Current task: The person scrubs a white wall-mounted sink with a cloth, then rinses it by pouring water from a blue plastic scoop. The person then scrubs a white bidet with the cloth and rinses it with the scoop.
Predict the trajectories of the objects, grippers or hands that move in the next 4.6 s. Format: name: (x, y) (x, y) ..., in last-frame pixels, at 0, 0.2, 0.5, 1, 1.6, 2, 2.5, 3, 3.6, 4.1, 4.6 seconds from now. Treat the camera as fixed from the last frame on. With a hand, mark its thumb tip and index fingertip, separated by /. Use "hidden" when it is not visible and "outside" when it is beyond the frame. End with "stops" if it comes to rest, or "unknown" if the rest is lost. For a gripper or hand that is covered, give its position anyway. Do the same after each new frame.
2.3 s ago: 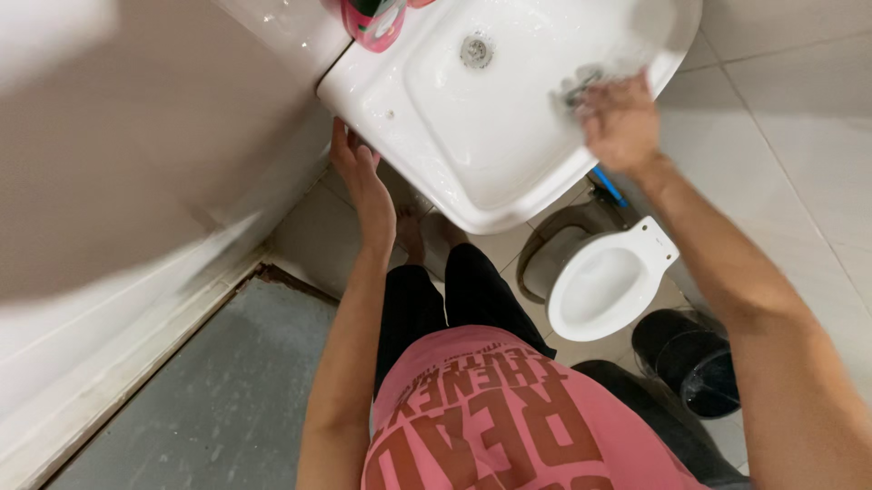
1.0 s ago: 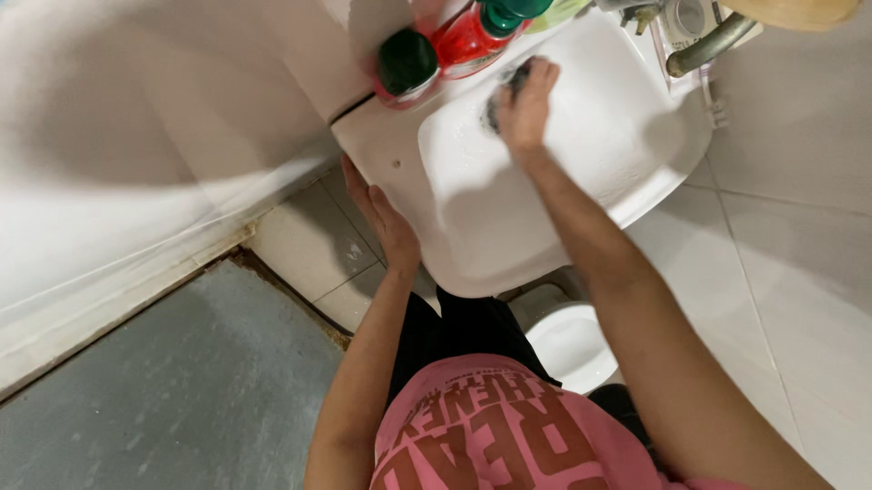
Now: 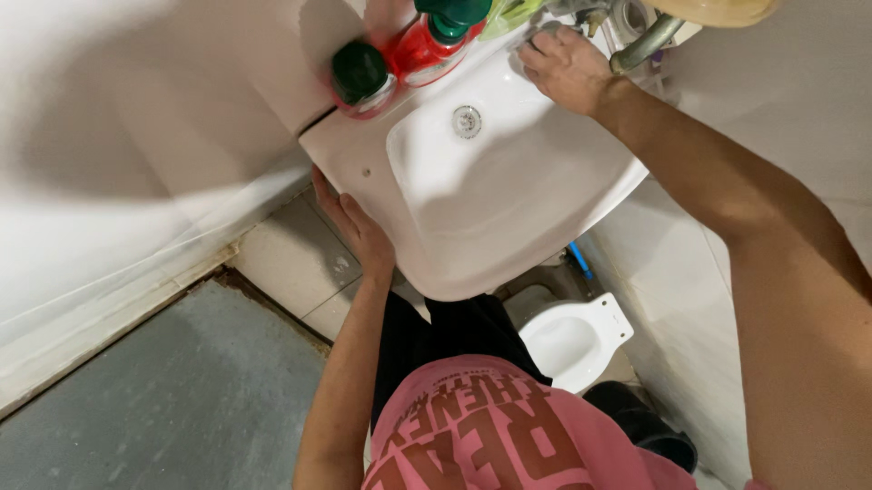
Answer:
soapy grey-green scrubbing cloth: (541, 41) (579, 93) (547, 57) (516, 53) (467, 196) (403, 146) (509, 50) (524, 36) (462, 93) (454, 230) (461, 258)
left hand: (342, 196)/(314, 170) (341, 193)/(313, 169) (343, 193)/(316, 170) (343, 198)/(314, 173) (338, 196)/(308, 172) (336, 196)/(305, 172) (341, 192)/(311, 169) (343, 188)/(312, 167) (343, 192)/(311, 170) (351, 205)/(319, 179) (358, 213)/(324, 187)
right hand: (559, 89)/(546, 74) (590, 120)/(579, 107) (573, 94)/(563, 82) (546, 85)/(524, 69) (475, 205)/(460, 183) (401, 154)/(402, 138) (501, 52)/(519, 30) (510, 41)/(521, 27) (474, 76)/(483, 63) (469, 248)/(462, 232) (472, 281)/(468, 280)

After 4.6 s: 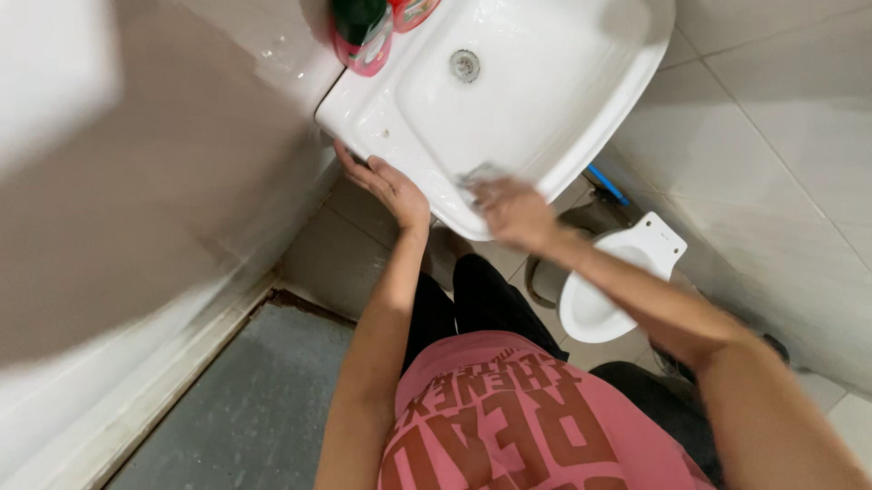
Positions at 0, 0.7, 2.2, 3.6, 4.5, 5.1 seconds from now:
soapy grey-green scrubbing cloth: (481, 184) (514, 169) (567, 141) (587, 74) (414, 146) (400, 137)
left hand: (372, 158)/(336, 142) (374, 151)/(337, 137) (362, 127)/(327, 111) (351, 124)/(318, 108) (357, 203)/(341, 192) (364, 219)/(342, 209)
right hand: (496, 204)/(493, 204) (533, 186)/(529, 177) (563, 147)/(573, 120) (576, 102)/(575, 77) (437, 174)/(412, 142) (419, 161)/(391, 128)

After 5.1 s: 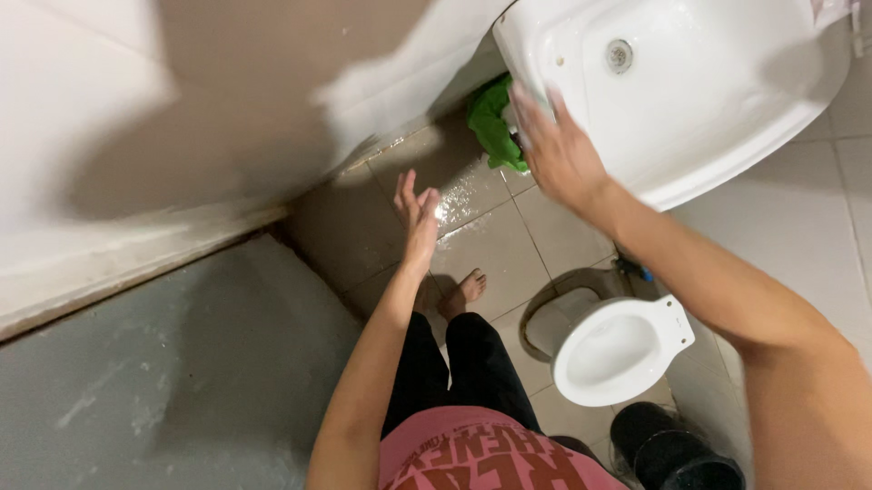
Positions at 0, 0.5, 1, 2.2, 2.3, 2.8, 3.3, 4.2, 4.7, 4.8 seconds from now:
soapy grey-green scrubbing cloth: (520, 120) (519, 15) (601, 190) (793, 122) (791, 131) (577, 246) (774, 158) (669, 215) (777, 139) (773, 133)
left hand: (433, 188)/(411, 168) (432, 186)/(413, 166) (428, 190)/(418, 173) (556, 136)/(555, 87) (545, 141)/(553, 87) (543, 139)/(559, 89) (545, 145)/(559, 102) (554, 143)/(566, 105) (552, 137)/(558, 102) (550, 138)/(557, 104)
right hand: (527, 153)/(516, 105) (537, 74)/outside (595, 228)/(581, 196) (810, 114)/(836, 105) (833, 111)/(815, 100) (637, 209)/(599, 196) (743, 159)/(794, 163) (662, 192)/(686, 201) (753, 148)/(789, 116) (751, 146)/(778, 113)

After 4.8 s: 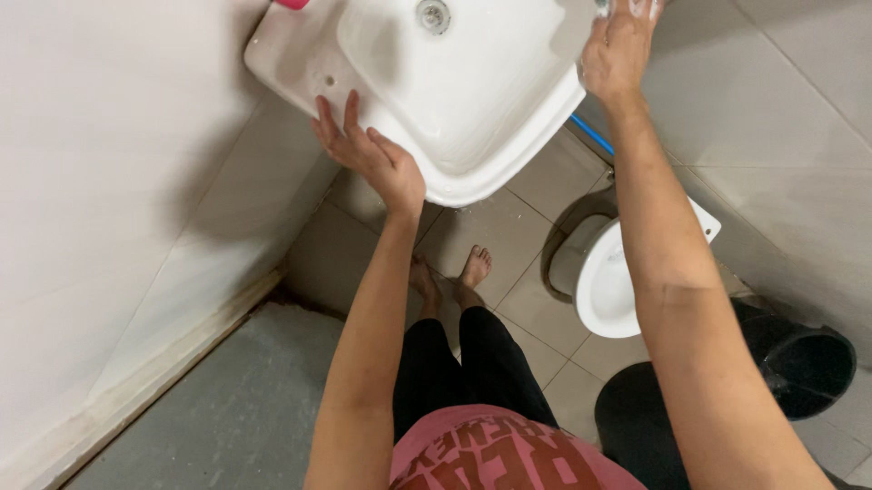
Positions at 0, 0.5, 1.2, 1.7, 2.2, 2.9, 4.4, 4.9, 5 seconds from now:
soapy grey-green scrubbing cloth: (608, 8) (434, 156) (400, 135) (574, 10) outside outside (604, 38) outside outside
left hand: (368, 126)/(351, 94) (355, 129)/(314, 97) (329, 111)/(290, 85) (376, 117)/(347, 75) (354, 105)/(329, 62) (356, 103)/(330, 56) (369, 93)/(360, 48) (369, 87)/(356, 42) (369, 86)/(357, 40)
right hand: (594, 32)/outside (427, 191)/(434, 137) (399, 160)/(389, 102) (570, 33)/(568, 14) (503, 27)/outside (558, 2)/outside (598, 70)/(596, 38) outside outside

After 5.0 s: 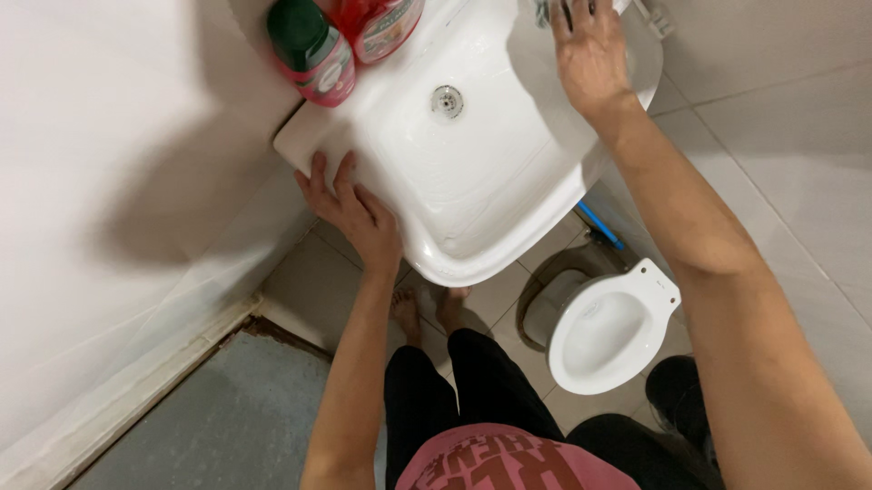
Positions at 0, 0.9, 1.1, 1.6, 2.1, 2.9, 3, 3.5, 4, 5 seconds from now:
soapy grey-green scrubbing cloth: (548, 11) (569, 164) (614, 113) (494, 241) (626, 133) (559, 179) (527, 219) (370, 127) (403, 177) (466, 242)
left hand: (358, 190)/(351, 155) (354, 196)/(348, 164) (353, 199)/(346, 168) (352, 199)/(350, 167) (350, 201)/(348, 169) (358, 213)/(350, 184) (346, 230)/(337, 202) (344, 264)/(332, 240) (360, 272)/(343, 249) (384, 220)/(334, 195)
right hand: (579, 44)/(563, 2) (558, 184)/(561, 156) (604, 132)/(611, 96) (497, 253)/(499, 224) (636, 125)/(606, 115) (547, 204)/(560, 171) (517, 234)/(520, 205) (382, 178)/(363, 127) (420, 213)/(395, 186) (470, 268)/(469, 239)

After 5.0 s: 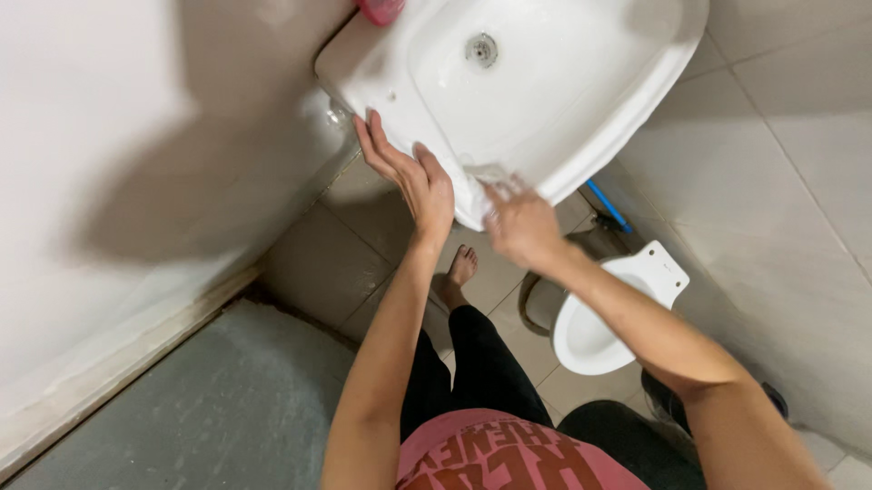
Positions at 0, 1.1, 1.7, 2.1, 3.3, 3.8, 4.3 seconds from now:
soapy grey-green scrubbing cloth: (493, 188) (489, 37) (599, 59) outside outside outside outside
left hand: (420, 148)/(372, 111) (391, 134)/(365, 98) (393, 137)/(374, 93) (394, 141)/(376, 95) (391, 131)/(370, 94) (393, 130)/(373, 90) (398, 136)/(370, 94)
right hand: (496, 215)/(496, 185) (469, 61)/(492, 7) (619, 68)/(599, 67) outside outside outside outside

